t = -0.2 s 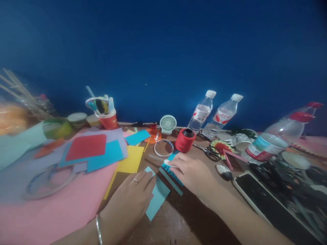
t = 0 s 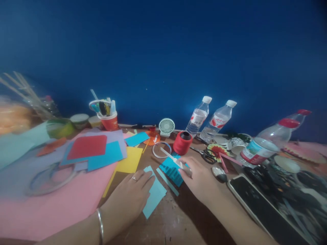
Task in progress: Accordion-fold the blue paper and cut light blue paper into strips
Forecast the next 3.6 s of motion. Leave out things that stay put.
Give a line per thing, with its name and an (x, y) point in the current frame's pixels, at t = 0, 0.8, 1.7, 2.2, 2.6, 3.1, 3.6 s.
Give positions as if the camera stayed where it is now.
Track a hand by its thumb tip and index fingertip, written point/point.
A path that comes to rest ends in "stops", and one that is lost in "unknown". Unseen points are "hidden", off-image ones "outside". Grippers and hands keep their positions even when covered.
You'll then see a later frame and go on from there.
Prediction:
light blue paper sheet: (154, 193) (138, 198) (93, 153) (23, 241) stops
light blue paper strip: (168, 182) (168, 182) (168, 182) (168, 182) (168, 182) (168, 184) (166, 195)
white-handled knife: (175, 160) (181, 157) (192, 153) (194, 151) (196, 152) (203, 147) (205, 147)
left hand: (146, 191)/(156, 180) (123, 231)/(145, 201) (93, 168)/(103, 156) (156, 206)/(167, 193) (152, 202)/(163, 188) (161, 207)/(170, 184) (144, 188)/(151, 183)
right hand: (182, 170)/(179, 163) (191, 166)/(183, 158) (196, 157)/(198, 172) (201, 153)/(190, 161) (203, 152)/(192, 162) (210, 152)/(199, 150) (211, 152)/(200, 149)

